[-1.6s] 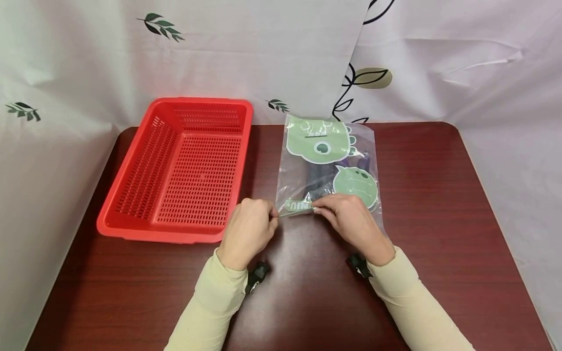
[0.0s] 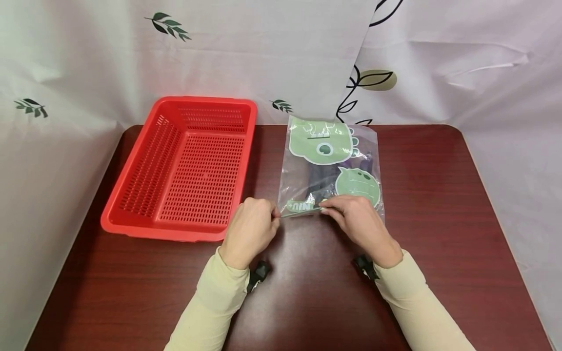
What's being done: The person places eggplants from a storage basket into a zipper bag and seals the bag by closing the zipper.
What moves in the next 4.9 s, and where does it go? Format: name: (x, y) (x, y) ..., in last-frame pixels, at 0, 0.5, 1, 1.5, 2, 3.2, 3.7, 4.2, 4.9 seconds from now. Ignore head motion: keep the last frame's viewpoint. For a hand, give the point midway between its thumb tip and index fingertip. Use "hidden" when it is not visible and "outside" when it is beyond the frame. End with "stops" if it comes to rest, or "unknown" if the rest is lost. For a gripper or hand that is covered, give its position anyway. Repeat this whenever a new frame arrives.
right hand: (318, 210) (320, 210) (322, 211) (324, 211) (325, 210) (328, 211) stops

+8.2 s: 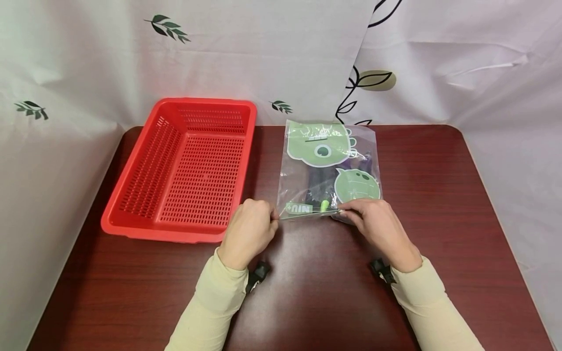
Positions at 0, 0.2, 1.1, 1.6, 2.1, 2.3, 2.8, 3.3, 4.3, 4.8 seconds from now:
right hand: (337, 212) (338, 212) (341, 213) (343, 213) (345, 213) (345, 213) (346, 213) (349, 213) (354, 215) (357, 214)

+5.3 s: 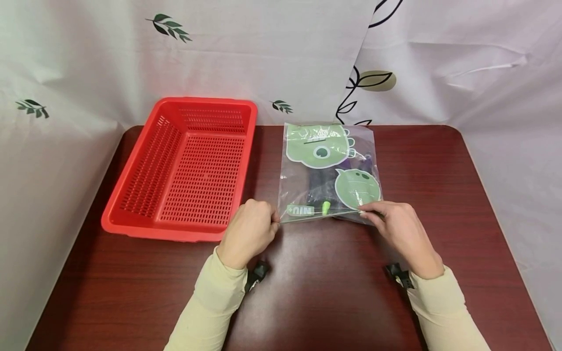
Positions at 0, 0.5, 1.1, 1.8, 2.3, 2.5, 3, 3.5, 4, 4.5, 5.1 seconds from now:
right hand: (360, 214) (363, 214) (366, 214) (371, 214) (373, 215) (374, 214) (378, 215) (382, 214) (385, 215) (389, 215) (392, 214)

